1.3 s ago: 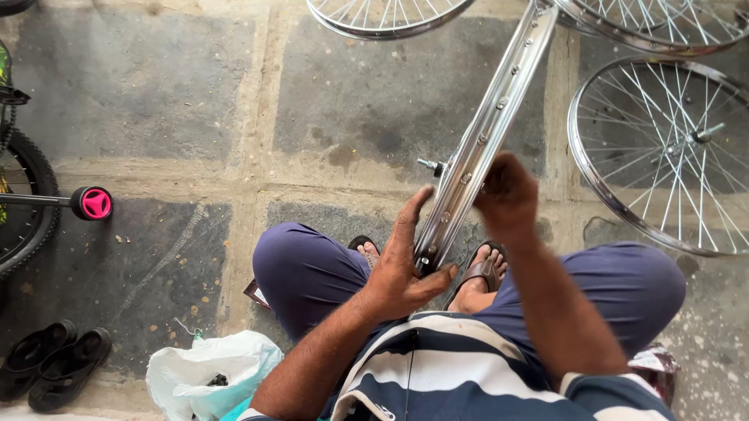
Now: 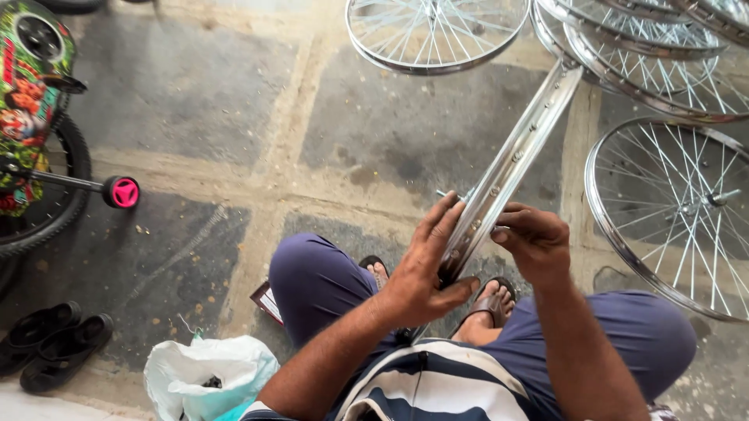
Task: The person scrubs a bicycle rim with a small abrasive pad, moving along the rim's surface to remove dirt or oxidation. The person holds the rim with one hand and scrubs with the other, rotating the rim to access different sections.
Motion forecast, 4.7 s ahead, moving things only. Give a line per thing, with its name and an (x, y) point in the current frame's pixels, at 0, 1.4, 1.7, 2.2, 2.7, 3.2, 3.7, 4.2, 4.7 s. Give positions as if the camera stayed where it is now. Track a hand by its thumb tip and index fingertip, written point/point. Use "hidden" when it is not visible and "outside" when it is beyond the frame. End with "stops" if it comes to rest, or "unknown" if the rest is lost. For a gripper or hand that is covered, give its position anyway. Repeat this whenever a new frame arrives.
chrome spoked bicycle wheel: (506, 175) (477, 200) (477, 210) (500, 199) (504, 196) (506, 192) (508, 185) stops
small silver-grey scrubbing tool: (501, 229) (720, 254) (624, 223) (515, 224) (512, 210) (499, 229) hidden hidden hidden
left hand: (473, 284)/(458, 202) (515, 108)/(489, 55) (490, 203)/(487, 101) (452, 285)/(450, 212) (447, 312)/(436, 252) (482, 297)/(459, 209) (479, 291)/(458, 213) (477, 291)/(462, 216) (472, 293)/(458, 218)
right hand: (498, 235)/(497, 218) (702, 253)/(739, 253) (612, 232)/(645, 224) (509, 236)/(526, 217) (515, 214)/(505, 198) (484, 233)/(489, 217) (480, 244)/(468, 217) (493, 239)/(505, 203) (483, 226)/(485, 195)

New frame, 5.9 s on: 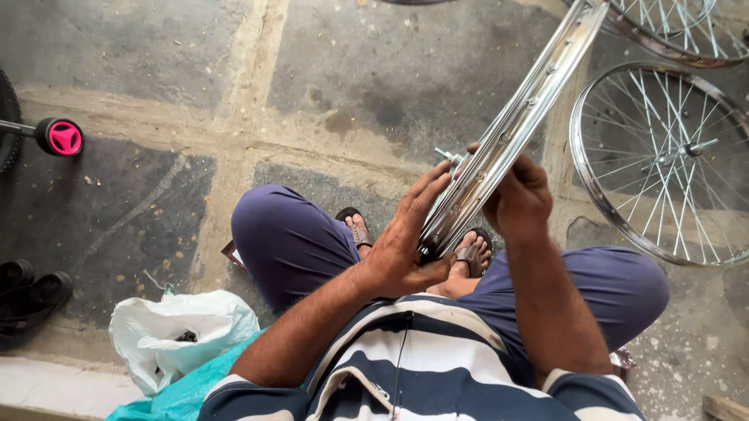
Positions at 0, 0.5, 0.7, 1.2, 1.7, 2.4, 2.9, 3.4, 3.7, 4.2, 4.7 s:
chrome spoked bicycle wheel: (509, 138) (506, 138) (525, 146) stops
small silver-grey scrubbing tool: (499, 187) (494, 198) (495, 201) (496, 207) (497, 214) (497, 220) hidden hidden hidden hidden (491, 222)
left hand: (446, 256)/(442, 177) (472, 254)/(454, 162) (486, 260)/(473, 170) (483, 264)/(470, 177) (477, 262)/(467, 177) (478, 267)/(465, 179) (477, 261)/(463, 180) (475, 271)/(464, 187) (475, 271)/(465, 189) (472, 273)/(461, 192) (471, 267)/(456, 186)
right hand: (508, 175)/(494, 157) (484, 201)/(496, 176) (499, 215)/(483, 184) (473, 184)/(481, 161) (478, 196)/(503, 188) (488, 191)/(511, 174) (473, 224)/(458, 191) (476, 228)/(489, 190) (477, 231)/(465, 203) (463, 209)/(475, 176) (478, 214)/(498, 203)

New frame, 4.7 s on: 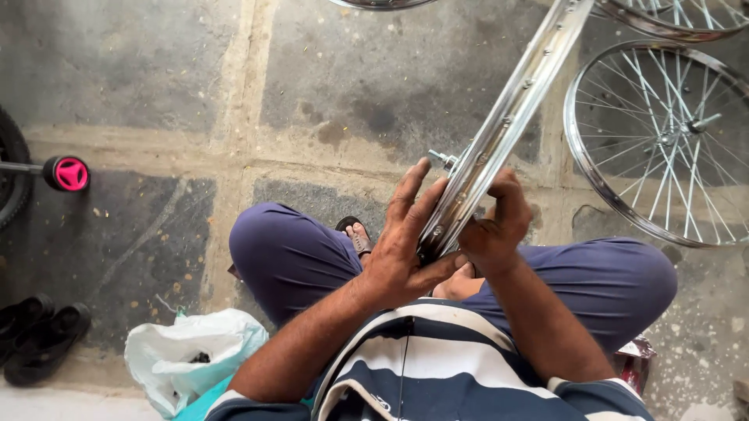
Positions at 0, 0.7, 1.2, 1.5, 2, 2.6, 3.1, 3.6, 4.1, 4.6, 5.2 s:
chrome spoked bicycle wheel: (501, 134) (504, 136) (491, 140) (493, 142) (494, 134) (493, 140) (494, 142) (498, 142) (490, 140) (465, 153) (503, 140)
left hand: (463, 263)/(438, 183) (449, 256)/(447, 177) (448, 266)/(425, 181) (450, 265)/(418, 183) (446, 262)/(414, 177) (445, 263)/(413, 178) (446, 262)/(416, 179) (444, 261)/(423, 185) (443, 264)/(412, 183) (471, 203)/(463, 95) (450, 261)/(423, 173)
right hand: (467, 207)/(485, 193) (485, 210)/(488, 194) (445, 217)/(477, 208) (454, 207)/(470, 177) (460, 194)/(476, 192) (461, 237)/(442, 203) (478, 211)/(479, 183) (446, 216)/(440, 191) (462, 234)/(442, 207) (472, 200)/(466, 174) (448, 198)/(457, 176)

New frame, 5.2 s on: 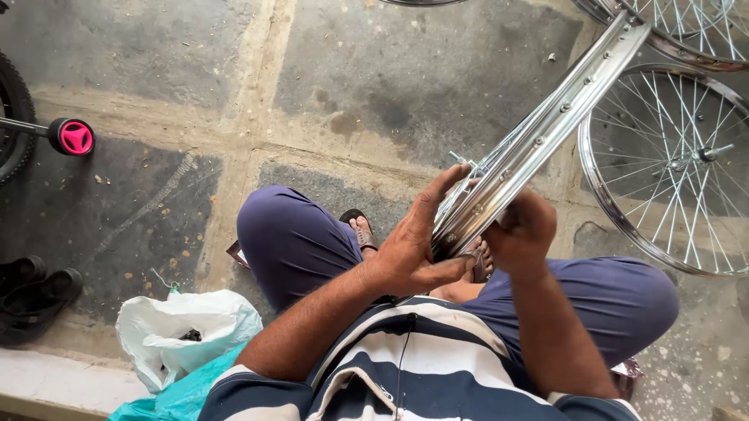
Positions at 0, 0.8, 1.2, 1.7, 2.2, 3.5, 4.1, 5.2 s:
chrome spoked bicycle wheel: (536, 143) (537, 137) (534, 139) (530, 152) (551, 148) (551, 135) (543, 141) (549, 147)
small silver-grey scrubbing tool: (501, 218) (501, 215) (509, 210) (517, 205) (531, 204) (519, 203) hidden hidden
left hand: (468, 260)/(452, 167) (484, 270)/(453, 162) (491, 269)/(459, 161) (494, 256)/(498, 158) (517, 259)/(499, 150) (503, 256)/(481, 153) (495, 258)/(473, 160) (475, 260)/(480, 163)
right hand: (471, 198)/(481, 176) (481, 204)/(496, 180) (468, 213)/(460, 182) (499, 219)/(517, 185) (517, 189)/(534, 169) (485, 210)/(493, 166) (471, 210)/(463, 180) (513, 196)/(511, 175)

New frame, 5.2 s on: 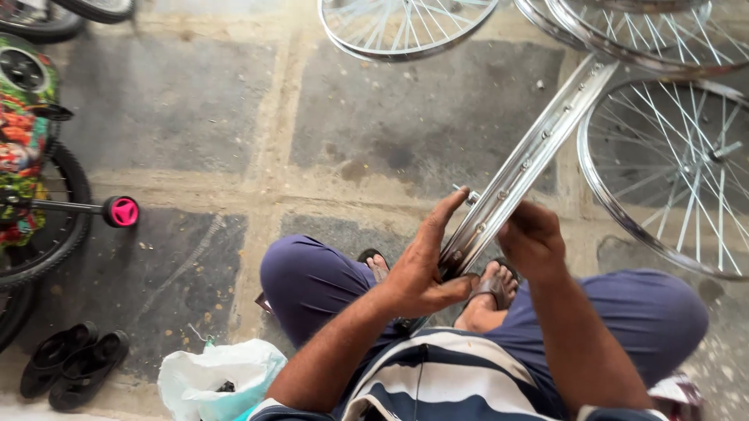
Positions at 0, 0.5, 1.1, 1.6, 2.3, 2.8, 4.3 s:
chrome spoked bicycle wheel: (521, 170) (510, 164) (510, 162) (518, 170) (497, 166) (509, 170) (497, 168)
left hand: (467, 281)/(456, 191) (477, 276)/(447, 188) (479, 271)/(443, 184) (488, 290)/(451, 191) (479, 283)/(451, 193) (484, 295)/(460, 200) (456, 270)/(446, 189)
right hand: (503, 219)/(497, 200) (476, 244)/(485, 201) (476, 218)/(482, 185) (486, 247)/(468, 219) (474, 248)/(458, 222) (500, 239)/(503, 207) (491, 243)/(501, 226)

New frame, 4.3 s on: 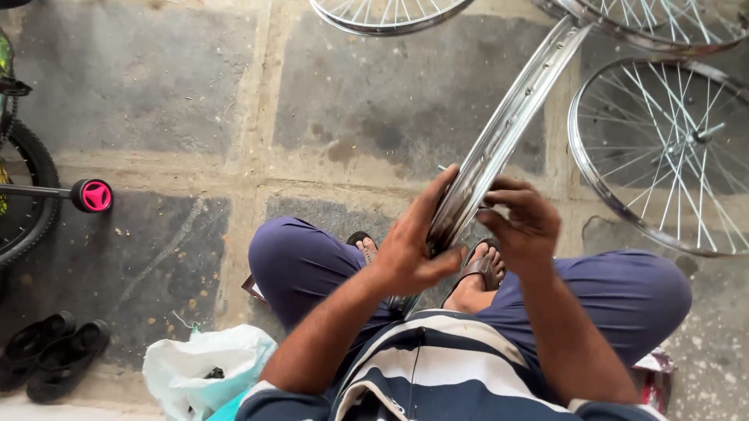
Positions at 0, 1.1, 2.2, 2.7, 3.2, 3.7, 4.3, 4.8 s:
chrome spoked bicycle wheel: (497, 146) (506, 154) (504, 154) (513, 150) (507, 157) (500, 150) (503, 142) (489, 174)
small silver-grey scrubbing tool: (485, 207) hidden hidden hidden hidden (489, 222) hidden hidden
left hand: (455, 252)/(445, 169) (470, 277)/(432, 188) (466, 272)/(434, 186) (473, 271)/(436, 186) (472, 273)/(436, 192) (467, 265)/(430, 187) (470, 268)/(437, 185) (496, 208)/(479, 115)
right hand: (488, 224)/(499, 206) (477, 237)/(458, 210) (464, 210)/(470, 177) (488, 240)/(465, 209) (451, 216)/(459, 190) (472, 198)/(485, 180) (481, 226)/(456, 200) (463, 228)/(471, 198)

